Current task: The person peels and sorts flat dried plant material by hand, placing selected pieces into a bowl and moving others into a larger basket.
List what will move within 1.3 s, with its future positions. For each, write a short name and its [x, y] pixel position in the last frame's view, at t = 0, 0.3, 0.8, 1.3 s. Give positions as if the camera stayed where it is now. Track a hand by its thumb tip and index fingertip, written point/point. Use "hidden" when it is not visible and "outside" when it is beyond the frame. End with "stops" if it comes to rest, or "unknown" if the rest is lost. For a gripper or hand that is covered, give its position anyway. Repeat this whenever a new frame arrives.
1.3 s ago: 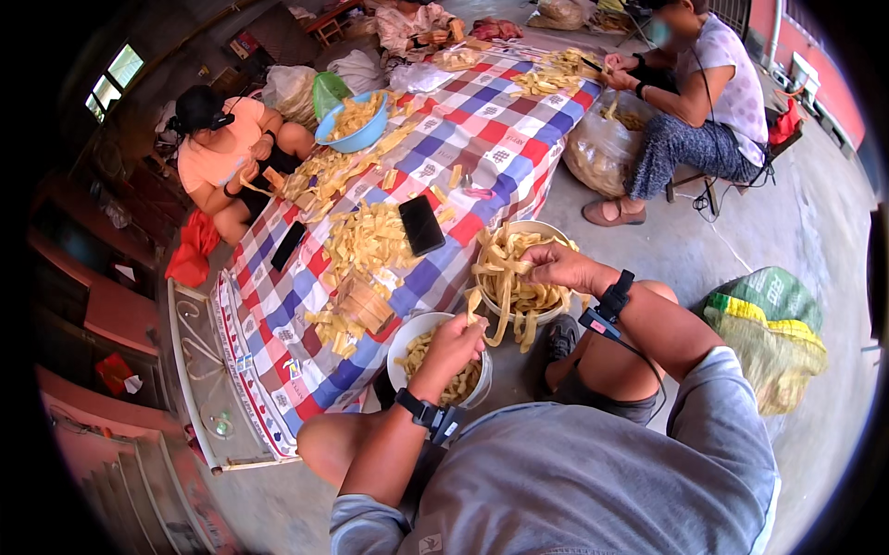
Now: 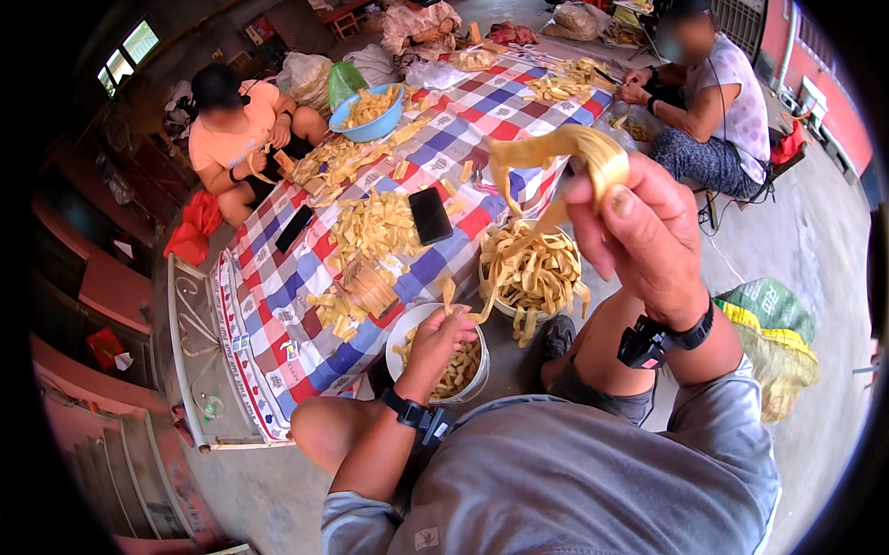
long flat yellow dried plant strip: [521, 239] [469, 274] [425, 245] [332, 230]
left hand: [459, 311]/[469, 311] [427, 288]/[440, 291] [372, 256]/[394, 259] [210, 245]/[240, 239]
right hand: [601, 195]/[557, 191] [541, 232]/[540, 225] [537, 264]/[533, 246] [507, 260]/[507, 240]

